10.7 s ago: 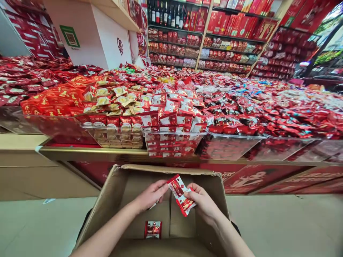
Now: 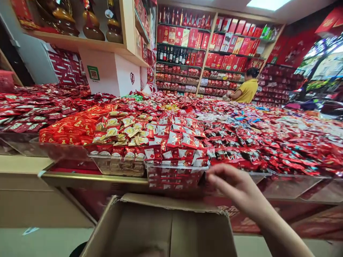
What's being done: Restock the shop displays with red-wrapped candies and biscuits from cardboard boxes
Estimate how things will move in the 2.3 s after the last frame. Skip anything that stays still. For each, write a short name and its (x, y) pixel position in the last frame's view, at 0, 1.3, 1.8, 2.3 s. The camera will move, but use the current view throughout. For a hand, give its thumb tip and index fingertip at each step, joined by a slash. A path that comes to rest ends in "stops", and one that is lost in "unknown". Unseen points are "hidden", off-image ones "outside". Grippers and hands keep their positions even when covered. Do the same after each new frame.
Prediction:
red and white snack packet: hidden (181, 237) (204, 149) (181, 118)
right hand: (209, 176)/(206, 174) (191, 246)/(190, 234) (212, 146)/(209, 138) (179, 114)/(178, 114)

